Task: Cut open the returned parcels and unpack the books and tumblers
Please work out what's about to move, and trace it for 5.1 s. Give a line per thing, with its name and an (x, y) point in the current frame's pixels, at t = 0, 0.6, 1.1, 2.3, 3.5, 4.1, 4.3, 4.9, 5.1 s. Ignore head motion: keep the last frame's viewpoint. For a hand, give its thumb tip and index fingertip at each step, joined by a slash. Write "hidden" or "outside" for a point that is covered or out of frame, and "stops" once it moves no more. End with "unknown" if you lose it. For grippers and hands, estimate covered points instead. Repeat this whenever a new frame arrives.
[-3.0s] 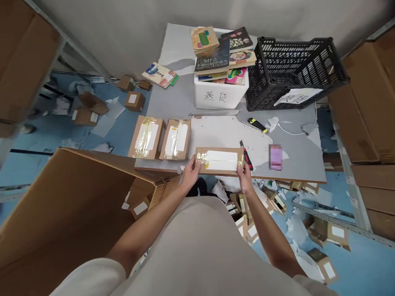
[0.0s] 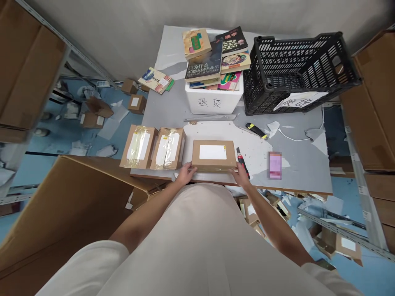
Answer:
red and black utility knife: (243, 163) (243, 163) (243, 163) (243, 163) (242, 162) (213, 151) (205, 156) (211, 156) (227, 158)
left hand: (197, 168)/(196, 163) (198, 156)/(197, 156) (199, 167)/(199, 158) unknown
right hand: (230, 169)/(231, 162) (235, 154)/(233, 160) (230, 168)/(231, 161) (229, 176)/(233, 162) (242, 160)/(243, 158) (225, 157)/(215, 147) (221, 160)/(206, 156) (221, 160)/(207, 156) (237, 161)/(223, 157)

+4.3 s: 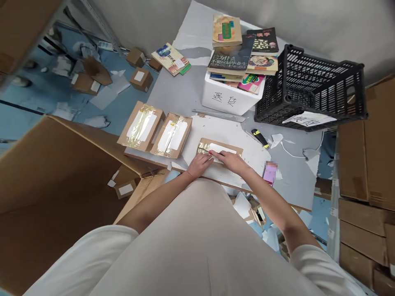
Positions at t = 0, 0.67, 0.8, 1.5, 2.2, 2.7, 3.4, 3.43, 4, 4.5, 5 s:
red and black utility knife: (211, 153) (221, 153) (238, 158) (291, 176) (304, 176) (278, 170) (269, 180) (268, 177) (245, 174) (244, 171) (233, 181)
left hand: (211, 164)/(214, 162) (210, 164)/(213, 162) (210, 164)/(213, 162) (215, 167)/(216, 141) (219, 164)/(215, 141) (214, 164)/(208, 150) (215, 149)/(200, 133) (214, 152)/(199, 133) (214, 162)/(217, 137) stops
right hand: (224, 160)/(210, 153) (224, 160)/(212, 153) (240, 165)/(226, 158) (251, 175)/(250, 164) (260, 184)/(255, 172) (237, 165)/(234, 162) (240, 167)/(244, 163) (242, 165)/(245, 161) (240, 173)/(247, 161) (247, 174)/(247, 160) (242, 184)/(245, 169)

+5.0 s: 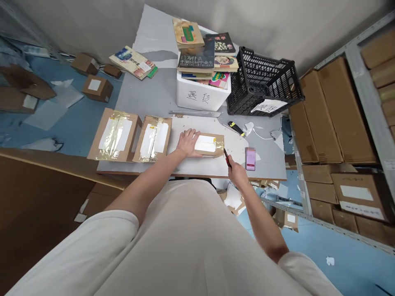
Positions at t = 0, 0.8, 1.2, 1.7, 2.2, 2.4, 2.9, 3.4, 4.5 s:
red and black utility knife: (228, 160) (230, 153) (226, 160) (232, 154) (216, 144) (205, 144) (236, 151) (240, 157) (237, 163)
left hand: (203, 156)/(201, 132) (187, 149)/(186, 147) (188, 162)/(182, 153) (188, 157)/(185, 151) (195, 157)/(202, 154) (196, 157)/(201, 154) (195, 157)/(202, 154) (203, 158)/(204, 144) (206, 158)/(206, 136)
right hand: (232, 169)/(231, 156) (224, 154)/(229, 151) (220, 162)/(225, 160) (224, 156)/(230, 154) (219, 150)/(216, 140) (209, 150)/(198, 144) (238, 154)/(222, 150) (243, 161)/(241, 151) (236, 164)/(232, 154)

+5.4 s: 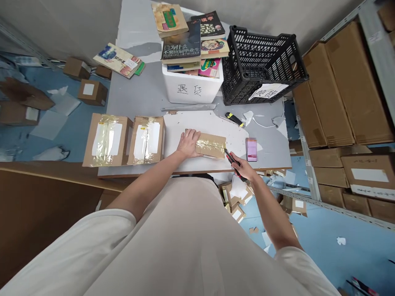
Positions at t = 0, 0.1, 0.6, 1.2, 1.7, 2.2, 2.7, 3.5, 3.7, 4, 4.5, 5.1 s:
red and black utility knife: (235, 164) (236, 165) (225, 152) (221, 159) (225, 154) (229, 146) (229, 152) (223, 146) (226, 159) (239, 157) (227, 148) (230, 155)
left hand: (203, 156)/(201, 133) (202, 156)/(201, 134) (201, 149)/(189, 135) (200, 139)/(198, 125) (191, 135)/(185, 127) (193, 154)/(192, 130) (199, 157)/(193, 131) (198, 154)/(192, 131) (198, 154)/(192, 130) (198, 155)/(193, 131) (197, 154)/(196, 149) (188, 161)/(187, 149)
right hand: (232, 165)/(231, 153) (233, 167)/(231, 155) (224, 154)/(225, 150) (217, 161)/(218, 160) (222, 154)/(224, 153) (226, 147)/(227, 140) (228, 156)/(228, 144) (230, 155)/(224, 144) (229, 163)/(223, 153) (238, 164)/(241, 151) (228, 149)/(233, 141) (214, 137)/(210, 132)

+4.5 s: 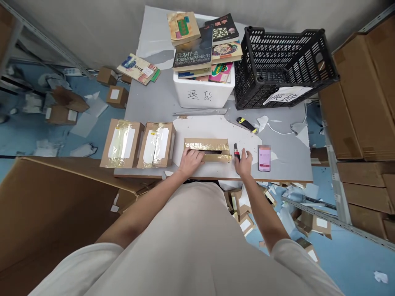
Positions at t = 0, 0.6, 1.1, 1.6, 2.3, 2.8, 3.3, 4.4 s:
small cardboard parcel: (207, 150) (204, 154) (208, 153) (204, 152) (194, 147) (209, 154) (206, 154) (189, 142)
red and black utility knife: (237, 155) (239, 165) stops
left hand: (203, 161)/(204, 155) (195, 168)/(194, 156) (194, 165)/(188, 147) (195, 165)/(190, 150) (195, 161)/(189, 151) (197, 162)/(194, 149) (192, 164)/(188, 131) (192, 161)/(188, 130)
right hand: (237, 157)/(244, 148) (222, 144)/(218, 139) (223, 128)/(222, 132) (195, 145)/(192, 137) (220, 144)/(213, 144) (227, 146)/(225, 148) (236, 149)/(232, 147) (200, 141)/(201, 141)

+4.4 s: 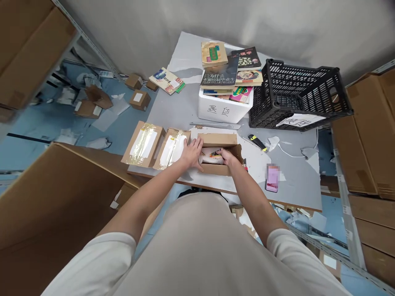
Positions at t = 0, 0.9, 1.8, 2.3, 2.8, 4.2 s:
small cardboard parcel: (217, 155) (220, 145) stops
small pink book: (214, 155) (250, 146) (232, 144) (235, 153) (234, 147) (238, 148)
white foam wrapping sheet: (208, 158) (217, 148) (175, 136) stops
left hand: (203, 171)/(204, 141) (217, 156)/(217, 145) (223, 157)/(224, 148) (220, 162)/(221, 158) (219, 150)/(233, 155) (220, 155)/(225, 156)
right hand: (213, 152)/(214, 152) (257, 153)/(256, 145) (235, 157)/(239, 151) (251, 143)/(250, 145) (257, 139)/(256, 136) (259, 135)/(255, 134)

